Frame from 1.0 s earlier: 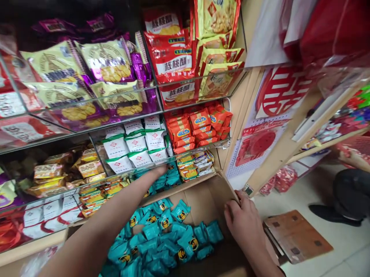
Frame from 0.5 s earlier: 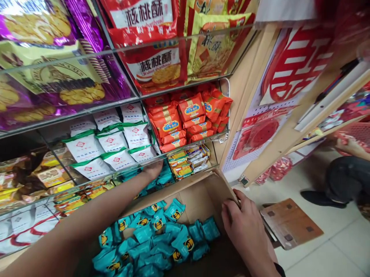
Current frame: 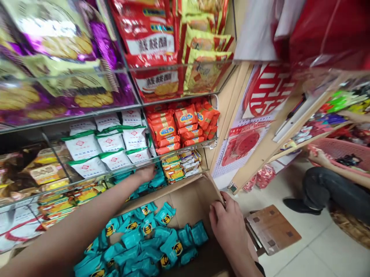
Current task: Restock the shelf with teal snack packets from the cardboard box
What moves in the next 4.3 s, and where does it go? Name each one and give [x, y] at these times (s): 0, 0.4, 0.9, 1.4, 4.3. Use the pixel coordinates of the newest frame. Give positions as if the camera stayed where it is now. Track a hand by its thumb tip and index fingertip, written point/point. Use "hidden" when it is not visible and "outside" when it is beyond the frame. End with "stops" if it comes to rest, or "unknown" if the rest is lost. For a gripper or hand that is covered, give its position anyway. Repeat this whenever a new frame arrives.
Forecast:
left hand: [158, 169]/[161, 161] [153, 203]/[152, 209] [154, 210]/[152, 214] [153, 207]/[150, 211] outside/[127, 269]
right hand: [216, 207]/[215, 206] [197, 219]/[200, 213] outside unknown

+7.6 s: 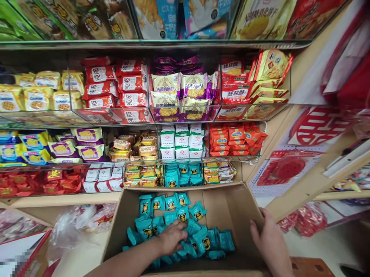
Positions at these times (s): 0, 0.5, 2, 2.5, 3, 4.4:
teal snack packet: [191, 228] [196, 219] [185, 179] hidden hidden hidden
left hand: [182, 250]/[187, 243] [191, 213]/[188, 209] [177, 183]/[176, 177] [182, 188]/[176, 185] [181, 188]/[175, 187] [175, 183]/[175, 180]
right hand: [253, 220]/[259, 209] [241, 220]/[245, 208] [190, 179]/[187, 174] unknown

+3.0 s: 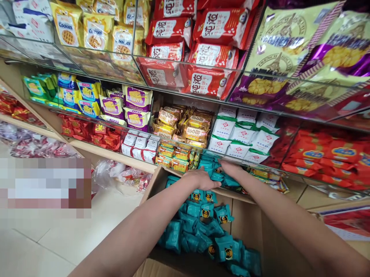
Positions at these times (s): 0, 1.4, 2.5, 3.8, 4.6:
left hand: [224, 186]/[210, 178] [217, 177]/[214, 172] [230, 170]/[227, 163] [257, 197]/[257, 188] [205, 230]/[199, 228]
right hand: [220, 168]/[217, 162] [255, 236]/[252, 229] [308, 254]/[308, 250] [316, 256]/[312, 254] [310, 260]/[310, 259]

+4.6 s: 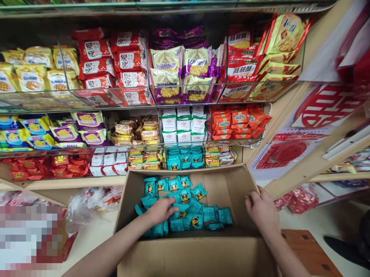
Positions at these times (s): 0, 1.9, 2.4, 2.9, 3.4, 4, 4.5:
teal snack packet: hidden hidden hidden hidden hidden [171, 188] [193, 208]
left hand: [178, 209]/[174, 211] [197, 157]/[195, 154] [198, 160]/[196, 157] [177, 220]/[187, 214] [159, 210]/[165, 195] [166, 182]/[165, 184] [188, 201]/[185, 203]
right hand: [248, 196]/[250, 196] [247, 194]/[247, 194] [248, 194]/[247, 193] [247, 194]/[247, 195] [246, 197]/[246, 197] [244, 195]/[245, 194] [202, 195]/[194, 199]

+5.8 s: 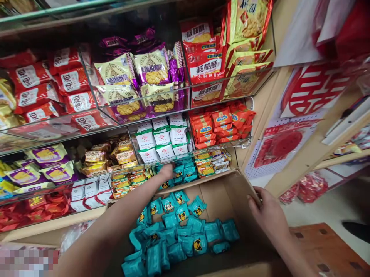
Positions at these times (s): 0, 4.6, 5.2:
teal snack packet: hidden [199, 220] [159, 270]
left hand: [175, 176]/[176, 169] [128, 241]/[151, 245] [146, 259]/[155, 224]
right hand: [251, 196]/[252, 190] [203, 237]/[199, 235] unknown

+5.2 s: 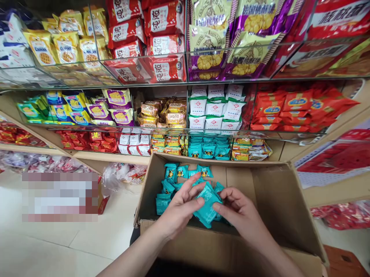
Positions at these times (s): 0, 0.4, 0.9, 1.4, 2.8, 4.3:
teal snack packet: [206, 205] [215, 221] [223, 215] [230, 201] [236, 200] [211, 149]
left hand: [199, 193]/[200, 174] [211, 227]/[200, 177] [219, 224]/[210, 175] [226, 205]/[219, 168] [227, 205]/[243, 193] [207, 148]/[212, 147]

